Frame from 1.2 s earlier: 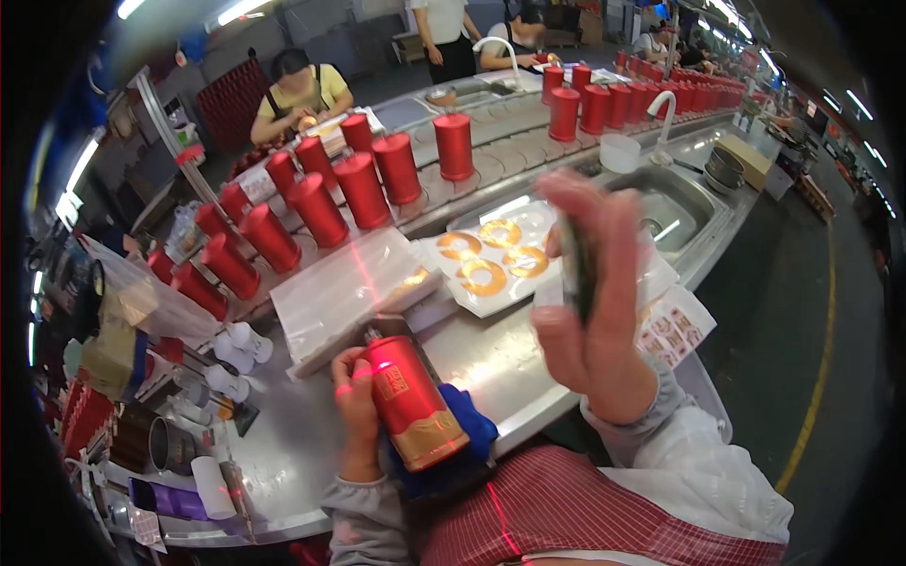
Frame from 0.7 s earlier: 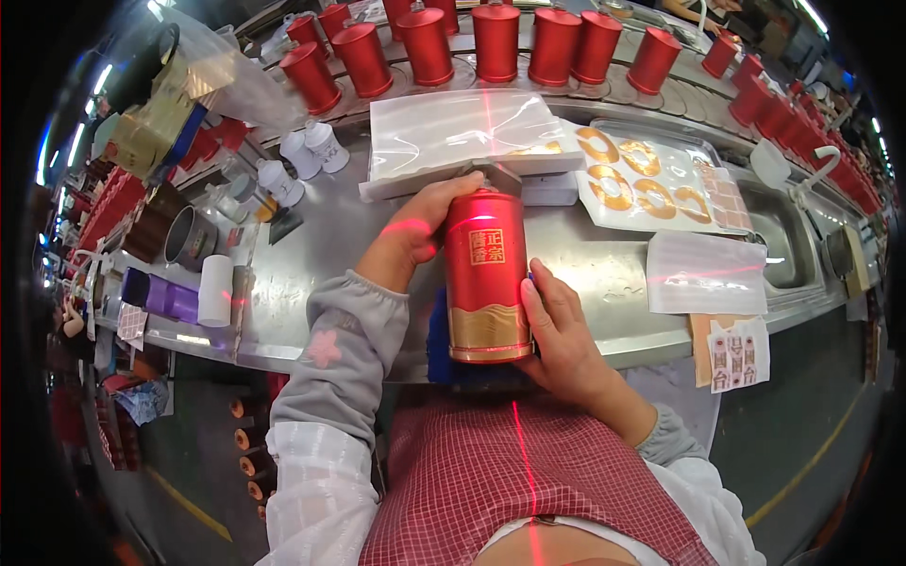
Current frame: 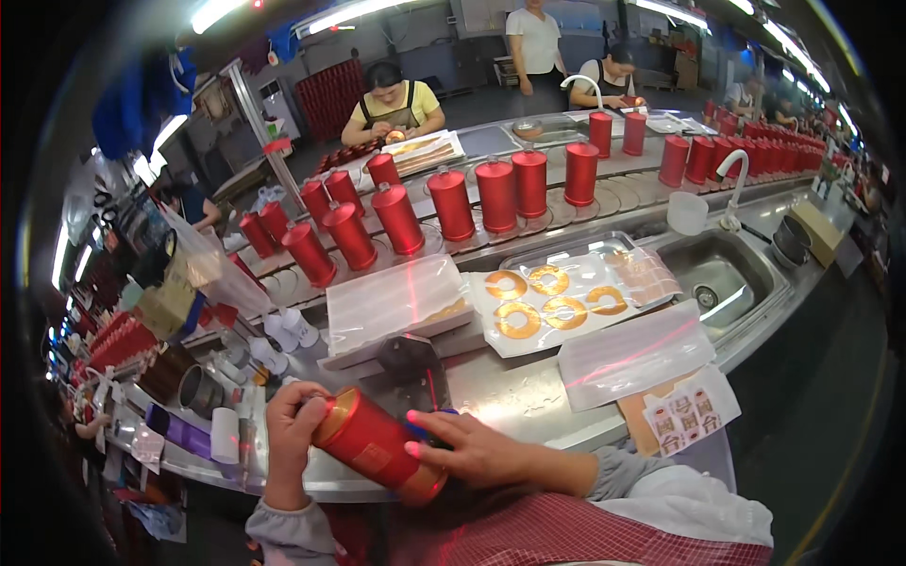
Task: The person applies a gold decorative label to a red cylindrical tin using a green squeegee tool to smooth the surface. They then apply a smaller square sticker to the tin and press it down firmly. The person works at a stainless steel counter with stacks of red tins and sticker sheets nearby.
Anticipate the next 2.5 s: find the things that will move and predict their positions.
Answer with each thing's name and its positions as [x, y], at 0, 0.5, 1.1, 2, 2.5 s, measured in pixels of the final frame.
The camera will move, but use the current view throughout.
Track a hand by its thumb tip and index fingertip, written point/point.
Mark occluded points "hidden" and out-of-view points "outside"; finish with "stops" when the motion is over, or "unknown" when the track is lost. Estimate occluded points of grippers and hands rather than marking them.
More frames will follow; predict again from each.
red cylindrical tin with gold label: [379, 446] [387, 422] [331, 482] outside [253, 561]
left hand: [319, 402]/[323, 399] [354, 372]/[354, 376] [269, 482]/[260, 469] [238, 562]/[232, 562] [230, 557]/[226, 559]
right hand: [443, 466]/[409, 448] [427, 486]/[412, 480] [414, 469]/[379, 451] [333, 495]/[310, 468] [326, 486]/[298, 466]

